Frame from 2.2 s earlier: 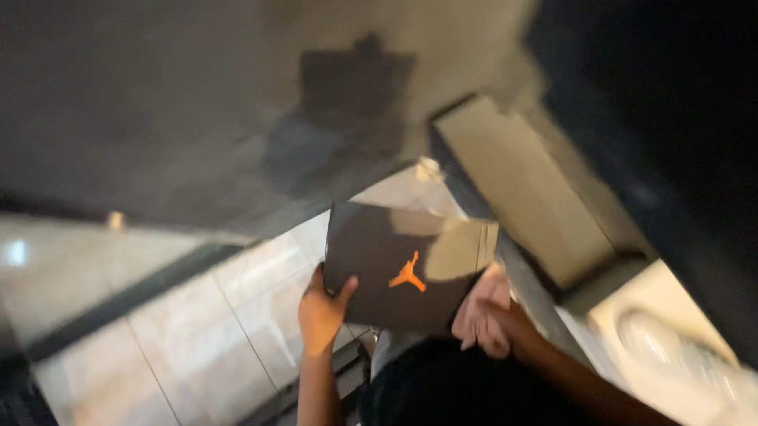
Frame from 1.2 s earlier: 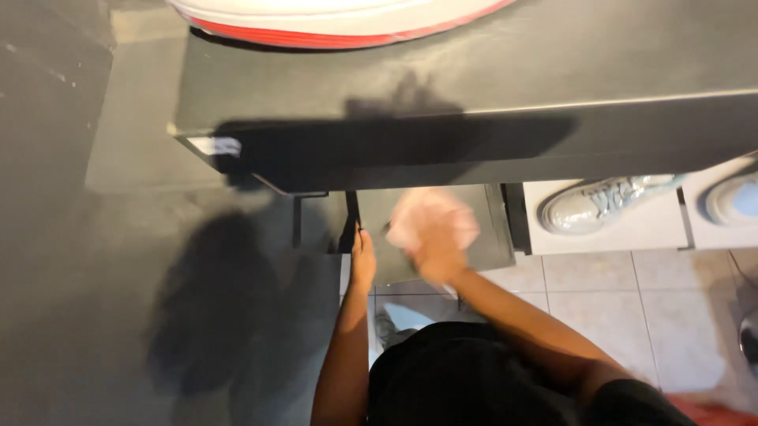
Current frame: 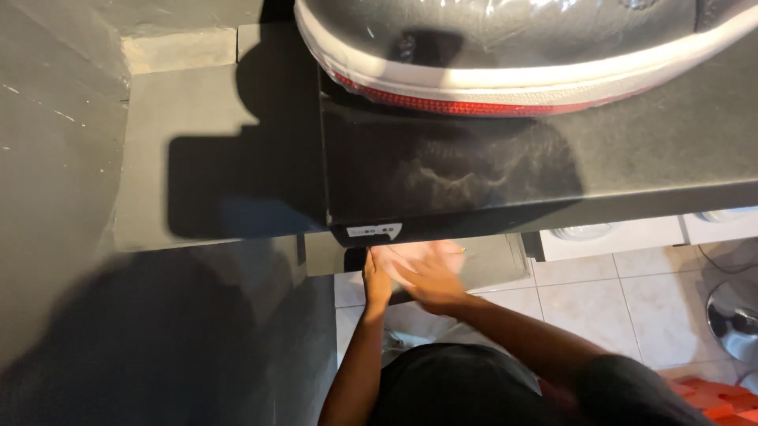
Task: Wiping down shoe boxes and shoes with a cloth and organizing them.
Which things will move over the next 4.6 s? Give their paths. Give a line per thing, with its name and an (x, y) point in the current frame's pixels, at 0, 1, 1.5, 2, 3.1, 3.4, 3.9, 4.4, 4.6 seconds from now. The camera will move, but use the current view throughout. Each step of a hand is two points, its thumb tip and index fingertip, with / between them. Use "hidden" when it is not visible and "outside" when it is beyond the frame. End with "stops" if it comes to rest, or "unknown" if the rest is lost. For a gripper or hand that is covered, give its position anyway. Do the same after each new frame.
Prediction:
pink cloth: (422, 259) (512, 247) (509, 244) (392, 297) (423, 308) (360, 265) (376, 281) (460, 238) (485, 239)
left hand: (374, 245)/(374, 242) (375, 246)/(371, 239) (386, 237)/(360, 231) (389, 235)/(362, 221) (412, 309)/(416, 281) (357, 265)/(357, 251) (370, 265)/(368, 256) (428, 234)/(421, 214) (410, 241)/(401, 229)
right hand: (407, 292)/(392, 270) (465, 252)/(473, 228) (501, 231)/(499, 246) (430, 273)/(406, 269) (441, 284)/(420, 291) (467, 253)/(482, 214) (465, 253)/(481, 218) (465, 251)/(471, 217) (457, 264)/(447, 232)

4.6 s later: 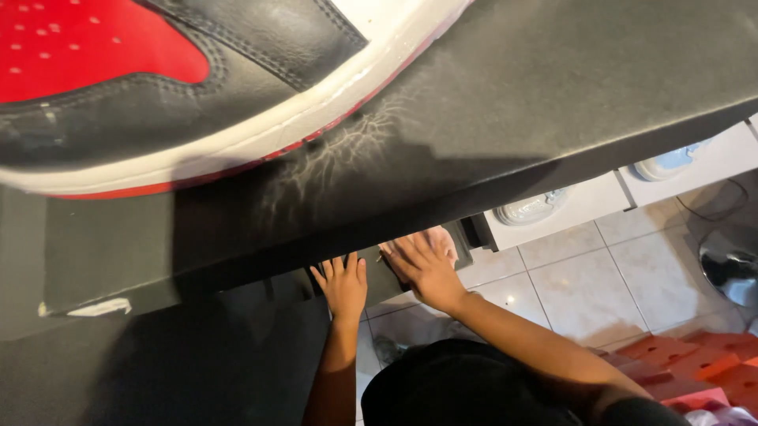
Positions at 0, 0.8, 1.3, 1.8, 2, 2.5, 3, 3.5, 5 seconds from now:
black Jordan shoe box: (388, 266) (388, 266) (399, 257) (386, 229) (386, 227) (384, 233) (382, 245) (396, 254) (409, 284)
pink cloth: (429, 248) (473, 259) (482, 222) hidden hidden hidden hidden (479, 232) (425, 313)
orange and white sneaker: hidden hidden (362, 264) (362, 264) (362, 264) (362, 264) (362, 264) (362, 264) (388, 314)
left hand: (364, 262)/(354, 251) (366, 261)/(357, 248) (327, 273)/(313, 243) (299, 228)/(274, 203) (280, 236)/(251, 215) (266, 286)/(234, 274) (284, 221)/(250, 214) (371, 289)/(348, 293) (333, 259)/(344, 243)
right hand: (408, 278)/(389, 249) (470, 242)/(471, 247) (490, 219)/(487, 210) (431, 157)/(430, 137) (421, 145)/(420, 124) (420, 157)/(418, 134) (428, 184)/(424, 161) (480, 221)/(463, 206) (434, 339)/(417, 287)

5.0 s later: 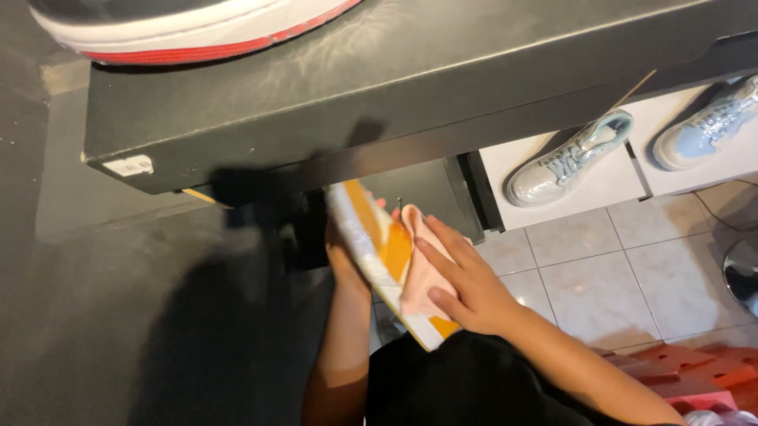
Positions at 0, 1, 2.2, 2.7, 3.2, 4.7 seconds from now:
pink cloth: (424, 267) (425, 270) (423, 226) (448, 239) (408, 220) (453, 286)
orange and white sneaker: (388, 263) (374, 249) (406, 260) (415, 234) (404, 244) (408, 234)
left hand: (341, 214)/(352, 201) (363, 275)/(375, 242) (347, 262)/(396, 234) (366, 250)/(371, 203) (400, 262)/(371, 215) (387, 259)/(383, 202)
right hand: (431, 292)/(418, 242) (410, 282)/(397, 243) (415, 224)/(410, 166) (447, 231)/(444, 203) (412, 221)/(411, 185) (440, 246)/(420, 227)

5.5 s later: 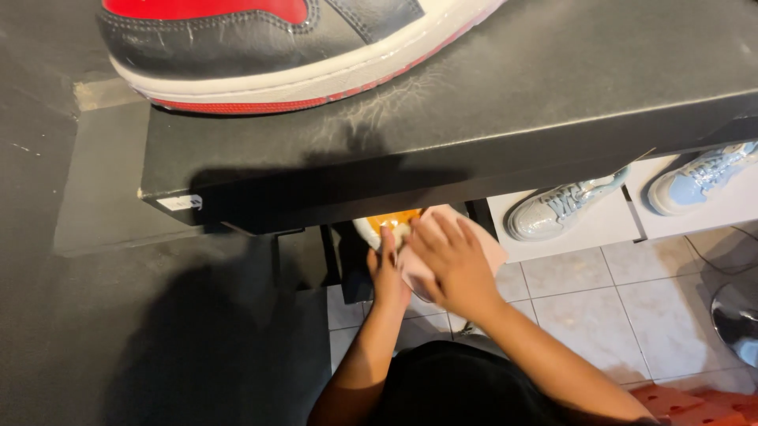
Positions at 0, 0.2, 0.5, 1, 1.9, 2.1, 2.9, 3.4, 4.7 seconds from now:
black Jordan shoe box: (405, 246) (405, 246) (405, 246) (405, 246) (405, 246) (405, 246) (405, 246) (405, 246) (423, 240)
pink cloth: (450, 251) (453, 275) (476, 293) (445, 247) (483, 222) (424, 246) (496, 267) (466, 278) (473, 296)
orange and white sneaker: (405, 243) (398, 241) (422, 258) (423, 258) (422, 265) (419, 257) (446, 269) (415, 255) (431, 229)
left hand: (386, 222)/(383, 231) (359, 225)/(367, 222) (391, 231)/(393, 234) (435, 272)/(413, 248) (387, 269)/(394, 264) (378, 260)/(380, 252) (362, 260)/(380, 236) (411, 271)/(411, 227) (363, 231)/(348, 220)
right hand: (419, 274)/(406, 235) (438, 294)/(446, 257) (471, 234)/(450, 236) (403, 250)/(428, 202) (455, 234)/(451, 202) (404, 284)/(382, 255) (443, 293)/(480, 246) (445, 303)/(441, 259) (478, 257)/(474, 272)

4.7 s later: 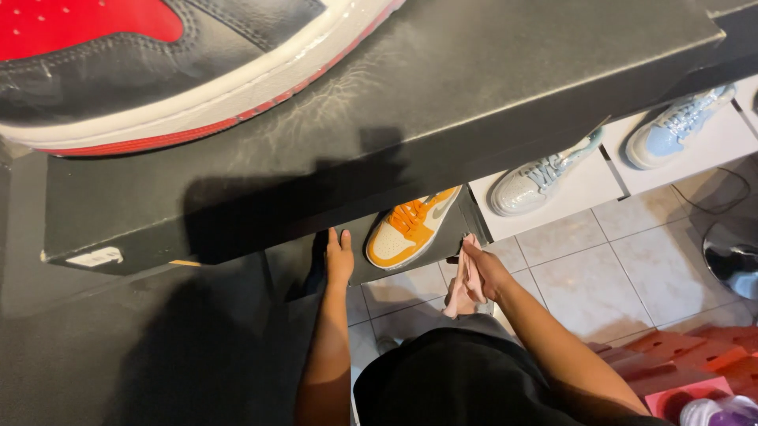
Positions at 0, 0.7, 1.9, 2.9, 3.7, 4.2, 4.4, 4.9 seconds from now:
pink cloth: (465, 282) (480, 286) (593, 292) outside outside outside outside outside
left hand: (346, 233)/(330, 224) (397, 255)/(371, 228) (609, 275)/(603, 268) (751, 377)/outside outside outside outside outside
right hand: (465, 242)/(464, 257) (465, 252)/(465, 253) (613, 294)/(605, 289) outside outside outside outside outside

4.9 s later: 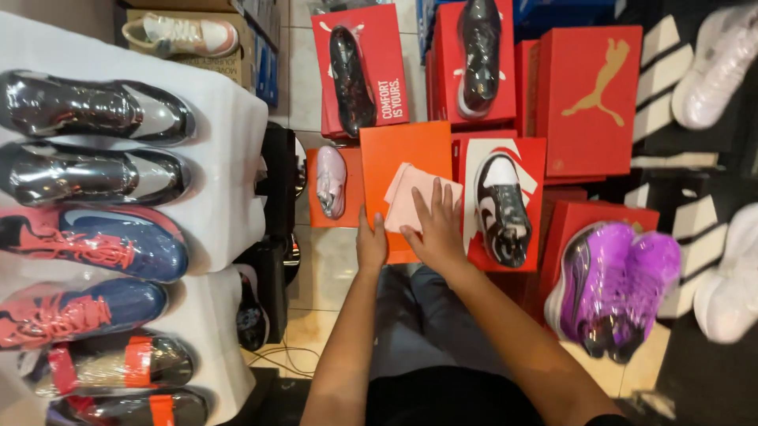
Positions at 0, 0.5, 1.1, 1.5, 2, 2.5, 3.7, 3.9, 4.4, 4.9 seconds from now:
pink cloth: (419, 199) (415, 195) (431, 201) (414, 249) (478, 356) (538, 300) (469, 357) (464, 415) (476, 395) (504, 325)
small pale pink sneaker: (330, 181) (328, 174) (345, 195) (379, 236) (469, 240) (480, 302) (445, 210) (439, 214) (435, 220) (531, 223)
left hand: (379, 211)/(364, 204) (338, 199)/(317, 194) (347, 227)/(330, 210) (338, 266)/(346, 202) (469, 313)/(460, 230) (455, 346)/(453, 276) (391, 299)/(378, 209) (400, 282)/(398, 225) (385, 300)/(384, 242) outside/(443, 270)
right hand: (403, 228)/(414, 191) (408, 214)/(407, 201) (436, 214)/(440, 203) (417, 294)/(435, 239) (482, 395)/(464, 330) (514, 351)/(583, 217) (466, 392)/(478, 344) outside/(453, 420) (479, 420)/(508, 313) (522, 316)/(552, 217)

